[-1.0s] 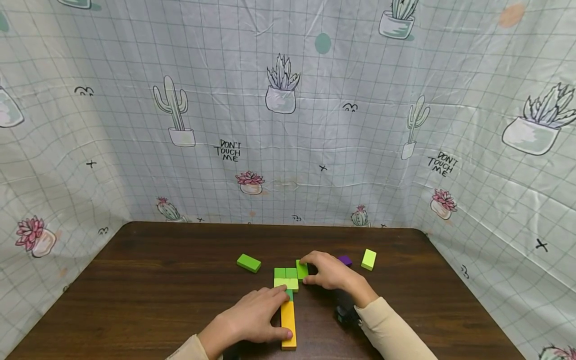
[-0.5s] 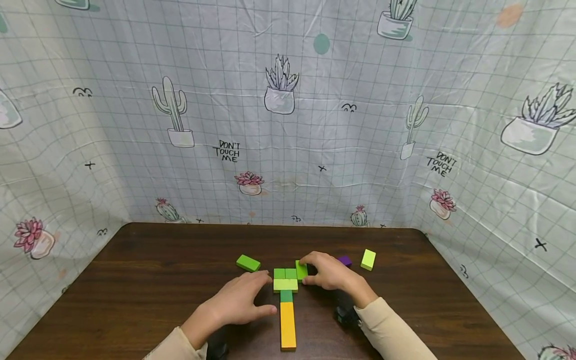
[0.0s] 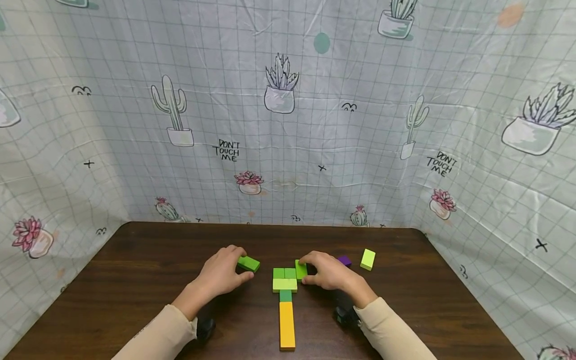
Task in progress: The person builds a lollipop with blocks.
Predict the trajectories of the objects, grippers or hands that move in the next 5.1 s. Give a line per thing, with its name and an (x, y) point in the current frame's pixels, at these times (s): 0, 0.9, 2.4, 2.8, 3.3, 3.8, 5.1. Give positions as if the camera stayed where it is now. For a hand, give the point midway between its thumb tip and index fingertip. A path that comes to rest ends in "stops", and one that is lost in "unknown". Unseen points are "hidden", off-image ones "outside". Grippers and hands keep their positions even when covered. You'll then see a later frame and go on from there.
green rectangular block: (248, 263) (250, 263) (265, 269) stops
left hand: (253, 265) (255, 262) (269, 269) (271, 269) unknown

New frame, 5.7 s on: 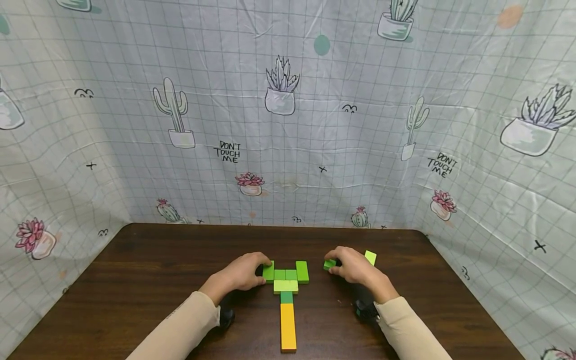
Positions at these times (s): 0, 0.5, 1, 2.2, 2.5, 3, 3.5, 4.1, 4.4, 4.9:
small green cube: (329, 265) (329, 264) (326, 264) (295, 259) (283, 262) (279, 264) stops
right hand: (328, 263) (328, 262) (325, 261) (295, 257) (284, 260) (280, 262) (279, 262) (300, 256) (323, 256) (341, 262)

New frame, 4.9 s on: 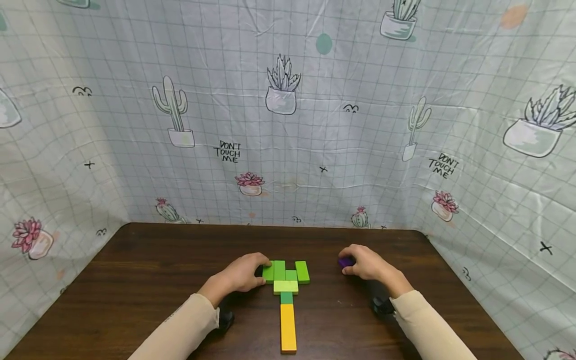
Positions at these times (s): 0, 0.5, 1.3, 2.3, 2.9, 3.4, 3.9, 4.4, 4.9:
small purple cube: (345, 262) (342, 263) (334, 264) (312, 258) (291, 263) stops
right hand: (342, 262) (339, 263) (332, 262) (311, 256) (291, 260) (291, 262) (290, 264) (299, 264) (305, 269)

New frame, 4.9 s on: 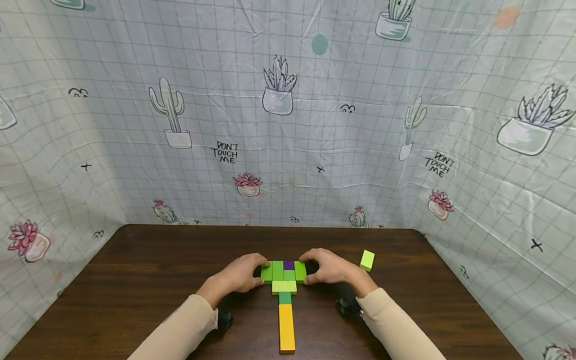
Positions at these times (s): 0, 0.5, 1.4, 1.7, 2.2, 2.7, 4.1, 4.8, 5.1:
light lime rectangular block: (367, 260) (367, 260) (367, 260) (367, 260) (367, 261) (367, 261) (335, 261) (299, 253) (290, 254)
right hand: (303, 269) (304, 268) (345, 256) (352, 256) (360, 260) (366, 261) (336, 258) (300, 251) (291, 251)

